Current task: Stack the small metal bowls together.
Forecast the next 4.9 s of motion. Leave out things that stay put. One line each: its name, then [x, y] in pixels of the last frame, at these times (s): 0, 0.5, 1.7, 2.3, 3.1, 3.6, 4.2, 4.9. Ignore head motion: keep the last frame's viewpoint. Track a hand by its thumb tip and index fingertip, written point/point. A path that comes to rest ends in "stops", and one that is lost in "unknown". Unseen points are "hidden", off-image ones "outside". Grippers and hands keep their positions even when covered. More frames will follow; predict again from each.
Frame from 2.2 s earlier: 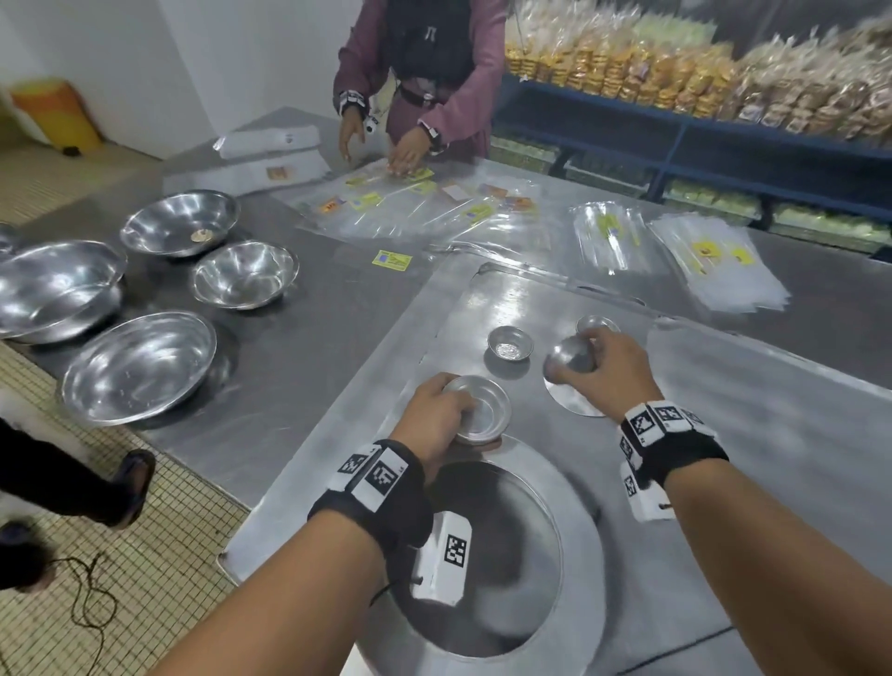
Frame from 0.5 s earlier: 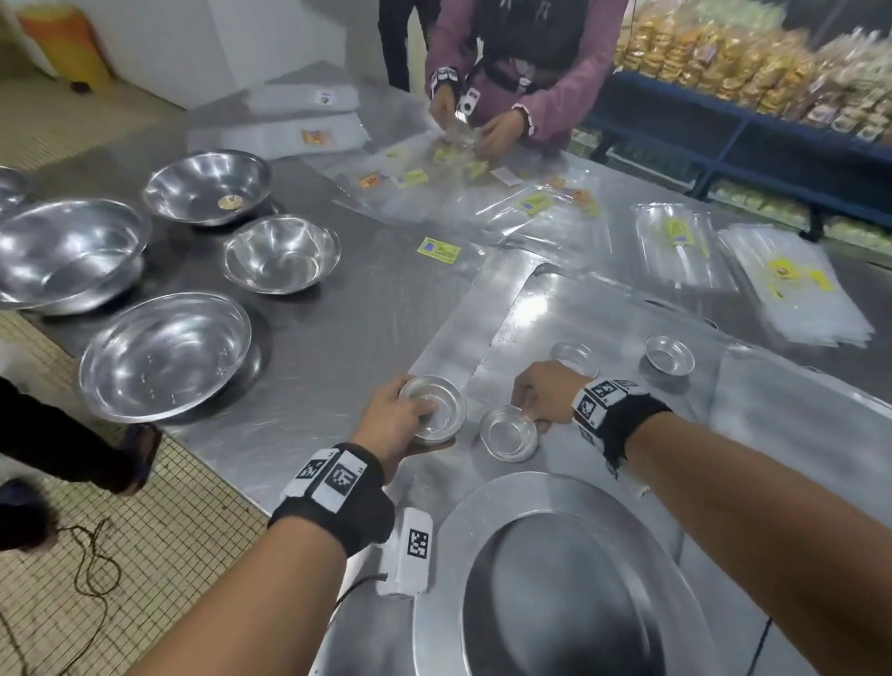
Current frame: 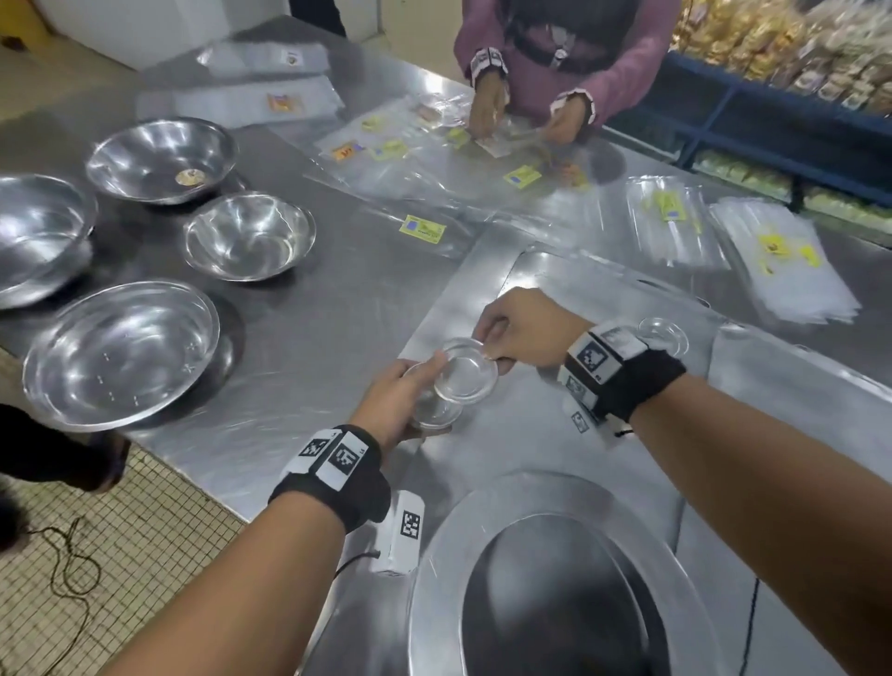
stack of small metal bowls: [435, 404] [435, 389] [439, 391] [450, 368] [522, 350] [629, 389] outside outside
small metal bowl: [662, 337] [662, 337] [662, 337] [662, 337] [647, 316] [677, 363] hidden hidden
left hand: [450, 358]/[441, 375] [435, 391]/[439, 372] [453, 355]/[452, 351] [456, 378]/[454, 354] [515, 365]/[528, 340] [675, 355]/[663, 364] [873, 658]/outside outside
right hand: [494, 353]/[482, 349] [472, 353]/[484, 354] [452, 401]/[423, 333] [506, 394]/[498, 327] [632, 345]/[648, 299] [663, 428]/[656, 312] outside/[880, 563] outside

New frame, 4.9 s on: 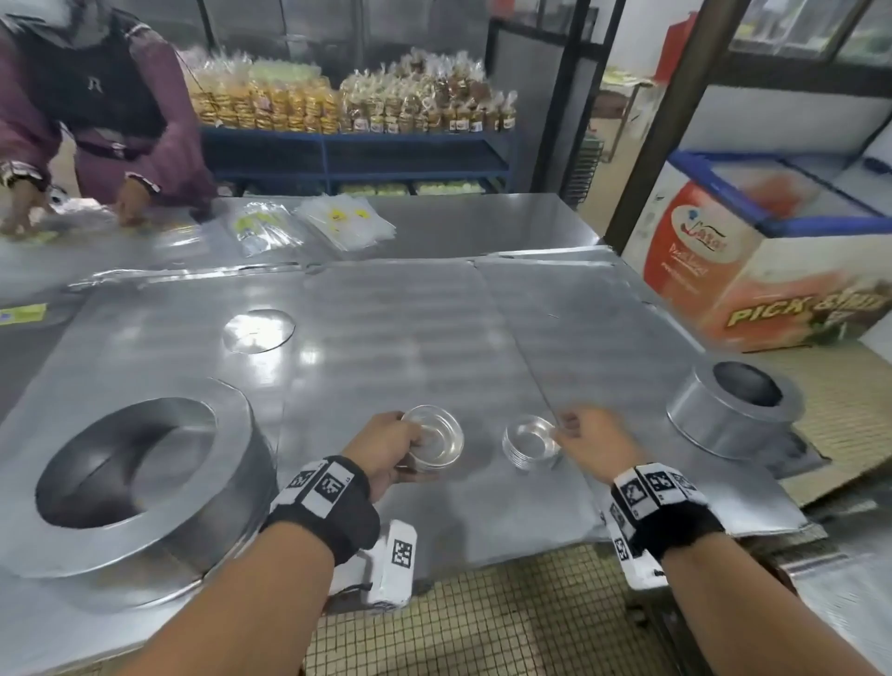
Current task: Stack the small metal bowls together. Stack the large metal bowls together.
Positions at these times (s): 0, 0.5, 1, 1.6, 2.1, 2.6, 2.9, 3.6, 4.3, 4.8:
stack of small metal bowls: [432, 436] [449, 442] [439, 384] [426, 296] [413, 248] [402, 242] stops
stack of small metal bowls: [531, 442] [532, 441] [504, 391] [474, 294] [451, 240] [431, 241] stops
left hand: [424, 446]/[433, 434] [433, 452]/[448, 439] [426, 388]/[434, 378] [420, 301]/[419, 293] [412, 251]/[405, 255] [406, 245]/[392, 247] [395, 247]/[388, 248] [453, 219]/[442, 219] [692, 346]/[665, 341] [730, 383]/[703, 374]
right hand: [549, 434]/[559, 434] [535, 454]/[545, 454] [517, 407]/[519, 389] [478, 304]/[484, 294] [450, 246]/[460, 240] [434, 249]/[440, 245] [430, 247]/[439, 247] [488, 213]/[495, 215] [739, 355]/[753, 357] [774, 395]/[787, 396]

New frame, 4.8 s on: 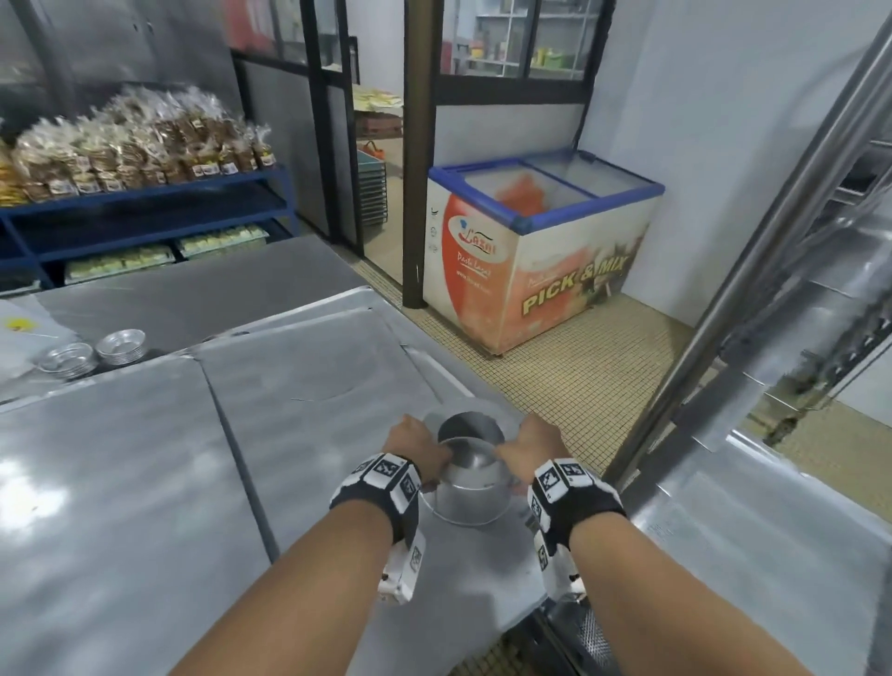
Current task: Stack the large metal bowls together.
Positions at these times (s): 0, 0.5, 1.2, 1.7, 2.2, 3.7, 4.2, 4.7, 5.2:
small round cake tin: [470, 464] [348, 416] [40, 545] outside outside outside stops
left hand: [446, 453]/[421, 449] [272, 376]/[300, 416] outside outside outside outside outside outside outside
right hand: [491, 450]/[508, 441] [390, 421]/[404, 386] [110, 527]/[81, 474] [29, 591]/outside [41, 613]/outside outside outside outside outside

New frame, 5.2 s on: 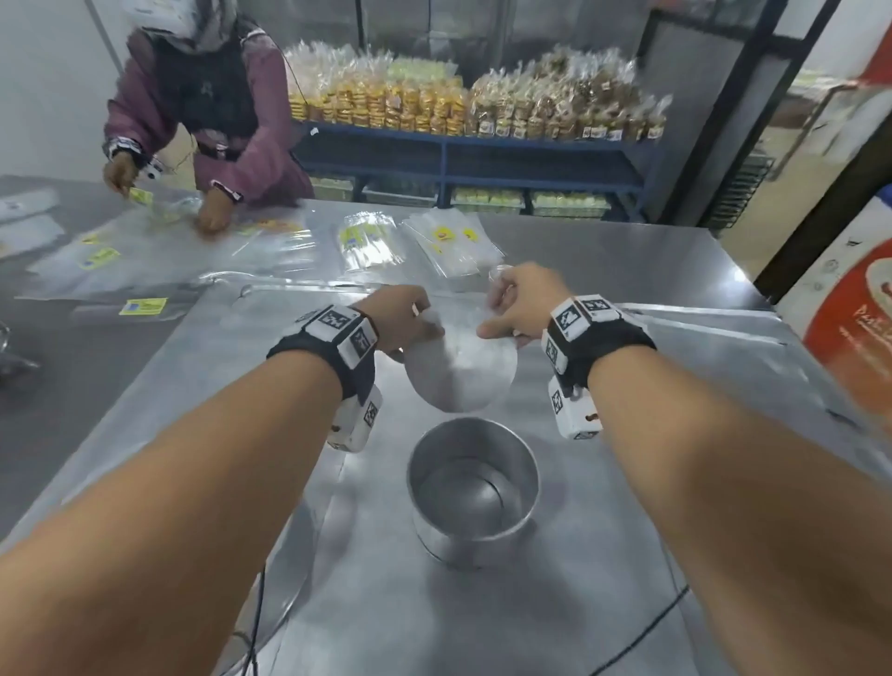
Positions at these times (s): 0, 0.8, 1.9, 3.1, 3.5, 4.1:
small round cake tin: [472, 489] [472, 489] [494, 436] [613, 255] [598, 265] [603, 265]
small flat metal disc: [460, 358] [472, 492] [505, 456] [626, 254] [609, 267] hidden
left hand: [443, 330]/[427, 324] [444, 472]/[460, 456] [432, 443]/[446, 440] [597, 271]/[588, 260] [594, 271]/[582, 270] [594, 272]/[589, 269]
right hand: [477, 337]/[494, 312] [498, 476]/[489, 464] [556, 446]/[559, 451] [636, 281]/[637, 283] [625, 274]/[629, 278] [622, 271]/[626, 283]

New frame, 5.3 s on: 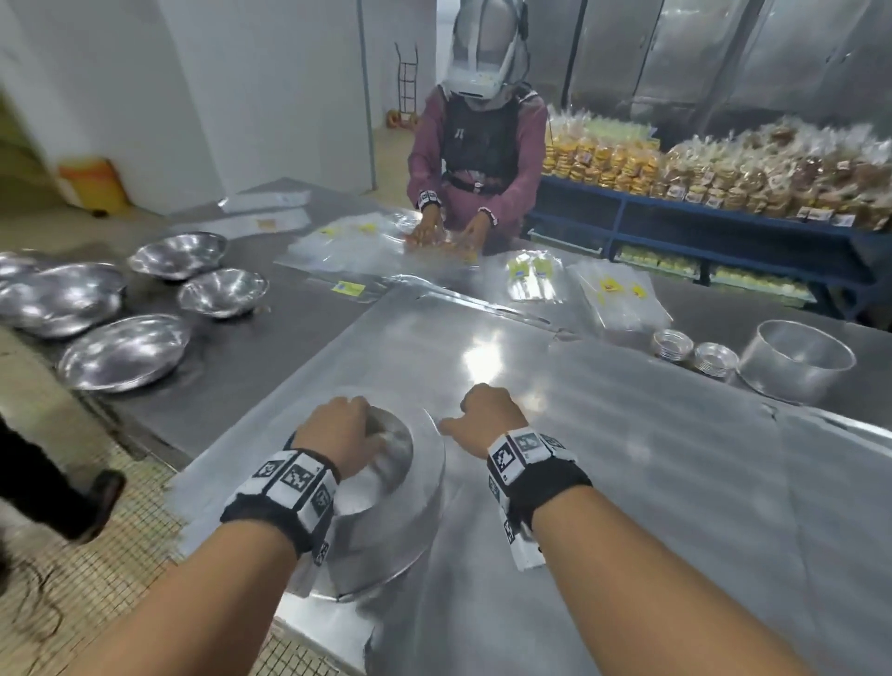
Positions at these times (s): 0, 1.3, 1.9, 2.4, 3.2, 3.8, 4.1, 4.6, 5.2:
large round cake tin: [374, 495] [594, 428] [796, 590] [812, 675] outside outside stops
left hand: [382, 439]/[364, 420] [514, 369]/[531, 397] [723, 449]/[741, 479] [791, 617]/[780, 553] [808, 621]/[808, 601] outside outside outside/[877, 490] outside
right hand: [443, 424]/[470, 428] [659, 489]/[721, 429] outside outside outside outside outside outside outside

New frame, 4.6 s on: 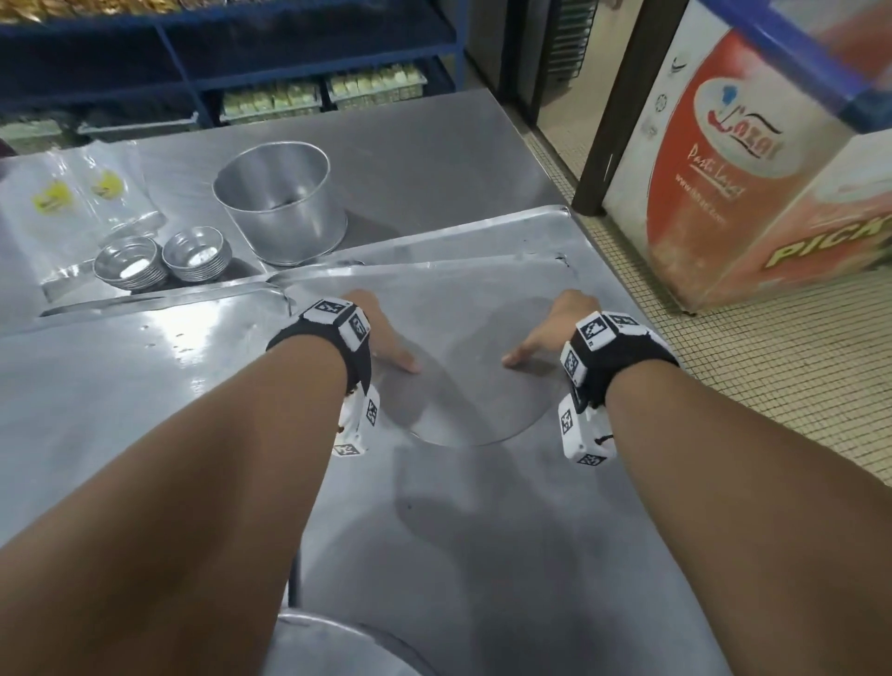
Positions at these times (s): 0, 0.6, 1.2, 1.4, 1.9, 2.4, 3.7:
large round cake tin: [341, 651] [341, 651] [341, 651] [341, 651] [341, 651] [341, 651] [373, 540]
large flat metal disc: [466, 365] [455, 311] [300, 528] outside outside outside outside
left hand: [418, 368]/[374, 343] [407, 328]/[347, 267] [98, 436]/[21, 404] outside/[15, 593] outside outside outside
right hand: [491, 366]/[548, 327] [506, 323]/[552, 276] [530, 515]/[584, 462] outside outside outside [430, 645]/[436, 641]

